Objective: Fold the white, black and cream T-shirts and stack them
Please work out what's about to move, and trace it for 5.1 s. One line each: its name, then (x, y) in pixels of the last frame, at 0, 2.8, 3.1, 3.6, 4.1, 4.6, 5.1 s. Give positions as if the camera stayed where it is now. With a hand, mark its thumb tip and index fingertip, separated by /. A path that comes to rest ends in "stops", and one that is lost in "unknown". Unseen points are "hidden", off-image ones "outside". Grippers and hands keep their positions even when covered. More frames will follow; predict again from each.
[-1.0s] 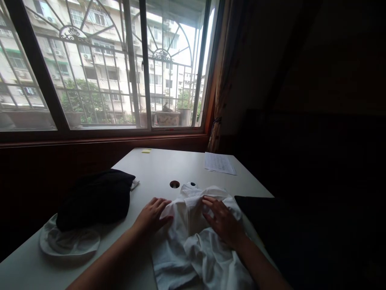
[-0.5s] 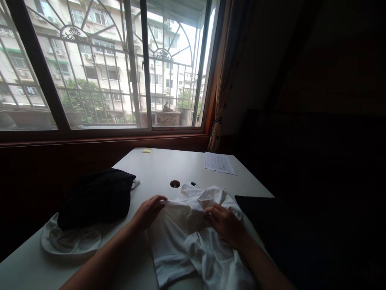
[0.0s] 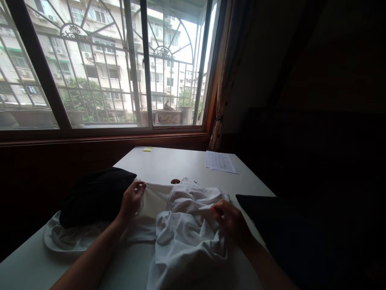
white T-shirt: (184, 234) (186, 249) (184, 246) (204, 250) (201, 252) (192, 251) (188, 260)
right hand: (213, 209)/(214, 213) (213, 209)/(211, 197) (211, 200)/(213, 201) (274, 205)/(282, 212) (242, 208)/(238, 204) (217, 211)/(216, 211) (222, 227)/(220, 228)

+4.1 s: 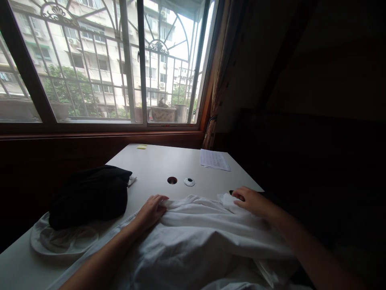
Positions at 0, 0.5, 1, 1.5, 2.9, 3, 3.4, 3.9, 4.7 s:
white T-shirt: (199, 246) (191, 245) (188, 253) (173, 257) (187, 240) (188, 245) (163, 245) (166, 236) (205, 250)
left hand: (163, 209)/(168, 200) (155, 208)/(163, 199) (154, 200)/(156, 203) (155, 200)/(154, 200) (169, 261)/(171, 246) (166, 278)/(175, 260) (143, 213)/(151, 215) (162, 257)/(161, 224) (188, 264)/(187, 244)
right hand: (236, 202)/(233, 199) (213, 207)/(213, 207) (219, 221)/(217, 222) (184, 263)/(177, 265) (204, 233)/(201, 228) (214, 237)/(213, 234) outside/(189, 282) (208, 215)/(202, 214) (280, 209)/(277, 203)

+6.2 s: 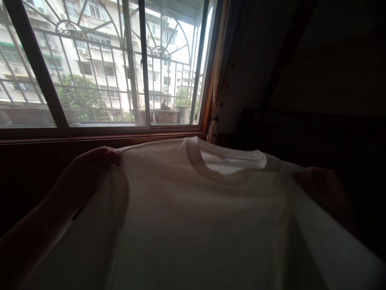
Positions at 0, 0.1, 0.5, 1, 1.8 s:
white T-shirt: (202, 226) (195, 219) (183, 215) (180, 213) (180, 197)
right hand: (288, 172)/(294, 165) (271, 162)/(275, 157) (230, 194)/(233, 200) (219, 283)/(206, 262) (204, 216)/(200, 213)

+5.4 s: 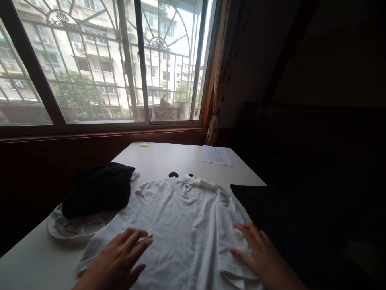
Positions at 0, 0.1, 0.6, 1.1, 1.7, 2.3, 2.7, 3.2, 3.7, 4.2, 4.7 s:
white T-shirt: (178, 234) (178, 234) (186, 232) (184, 226) (184, 223) (185, 217) (180, 217) (183, 220) (180, 224) stops
left hand: (136, 254)/(151, 237) (134, 245)/(147, 228) unknown
right hand: (235, 246)/(233, 228) (240, 246)/(234, 227) (283, 198)/(275, 189) (248, 191)/(245, 186) (209, 181)/(214, 182) (211, 176)/(209, 175) (195, 180)/(198, 174) (194, 180)/(199, 173) (200, 181)/(203, 177) (202, 184)/(205, 178) (207, 182)/(214, 178)

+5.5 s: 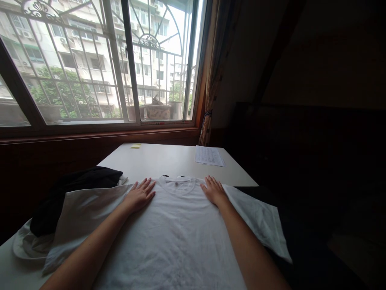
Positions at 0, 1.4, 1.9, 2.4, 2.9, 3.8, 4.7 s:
white T-shirt: (172, 234) (165, 236) (163, 238) (164, 240) (163, 239) stops
left hand: (154, 193)/(155, 183) (146, 190)/(148, 180) unknown
right hand: (202, 184)/(206, 177) (189, 190)/(192, 181) (196, 203)/(199, 192) (207, 239)/(207, 218) (200, 239)/(202, 217) (263, 206)/(268, 208) (220, 192)/(214, 178)

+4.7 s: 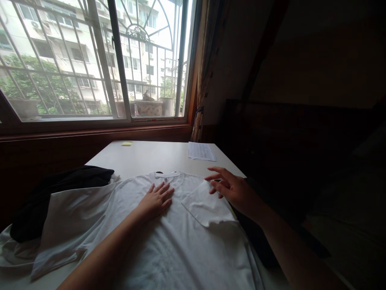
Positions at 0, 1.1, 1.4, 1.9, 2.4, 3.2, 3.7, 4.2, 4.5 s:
white T-shirt: (157, 232) (153, 230) (154, 226) (156, 222) stops
left hand: (172, 201)/(174, 190) (207, 185)/(205, 177) (213, 181)/(207, 171) (209, 177)/(205, 169) (206, 187)/(209, 174) (210, 179)/(209, 173) (207, 176)/(207, 171) (210, 180)/(212, 180) (206, 178)/(206, 174)
right hand: (212, 183)/(206, 171) (242, 226)/(240, 228) (241, 227)/(240, 228) (247, 230)/(241, 231) (239, 235)/(229, 233) (232, 243)/(228, 246) (230, 248)/(229, 252) stops

